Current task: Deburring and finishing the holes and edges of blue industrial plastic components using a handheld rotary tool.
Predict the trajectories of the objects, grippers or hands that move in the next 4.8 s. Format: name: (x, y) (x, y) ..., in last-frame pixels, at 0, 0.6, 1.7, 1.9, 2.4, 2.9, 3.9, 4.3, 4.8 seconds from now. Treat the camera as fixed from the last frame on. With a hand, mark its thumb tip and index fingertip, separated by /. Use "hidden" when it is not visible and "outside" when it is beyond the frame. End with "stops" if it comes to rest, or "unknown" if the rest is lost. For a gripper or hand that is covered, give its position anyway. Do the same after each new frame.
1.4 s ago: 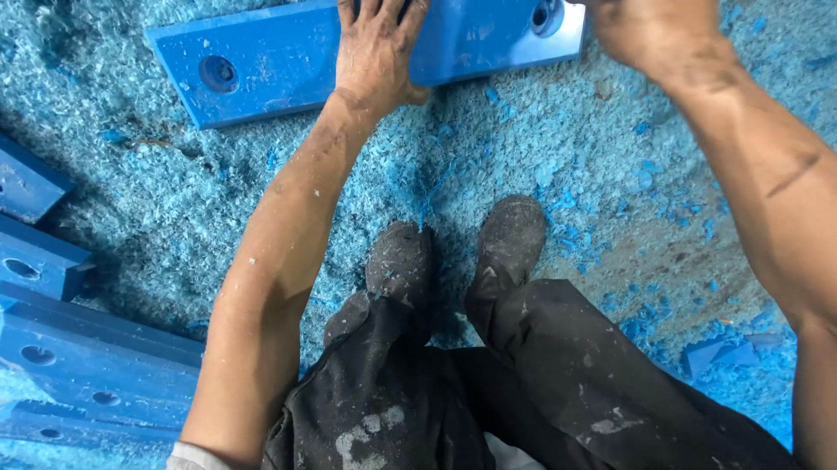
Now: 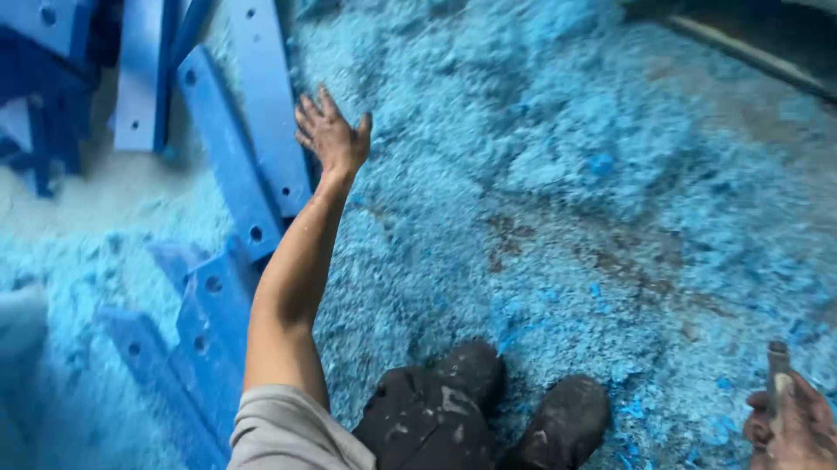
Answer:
blue plastic bar with two holes: (229, 151) (253, 135) (603, 286) (604, 286) (595, 272) (586, 270) (577, 263) (576, 261) (546, 224)
handheld deburring tool: (781, 385) (754, 398) (773, 391) (746, 337) hidden hidden hidden (781, 339) (781, 376)
left hand: (367, 122)/(319, 90) (299, 157)/(241, 160) (492, 317)/(527, 261) (549, 318)/(572, 262) (585, 311)/(610, 247) (584, 307)/(612, 244) (579, 306)/(604, 239) (580, 313)/(599, 243) (505, 175)/(479, 161)
right hand: (784, 381)/(760, 388) (753, 406)/(752, 399) (761, 387)/(770, 371) (738, 346)/(745, 335) (733, 308)/(725, 289) (700, 299)/(699, 308) unknown

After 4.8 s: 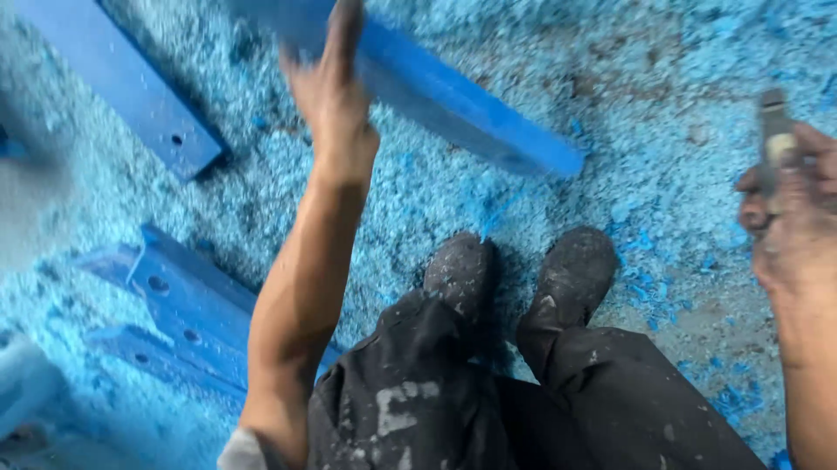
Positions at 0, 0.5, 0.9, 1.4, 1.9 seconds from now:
blue plastic bar with two holes: (405, 81) (439, 94) (441, 97) (435, 90) (434, 94)
handheld deburring tool: (777, 146) (699, 102) (604, 56) (596, 94) (642, 57)
left hand: (351, 20)/(319, 10) (499, 137)/(486, 40) (501, 138)/(505, 39) (493, 123)/(501, 28) (498, 129)/(504, 32)
right hand: (791, 156)/(792, 134) (688, 126)/(692, 92) (615, 64)/(604, 46) (605, 118)/(593, 96) (645, 61)/(626, 58)

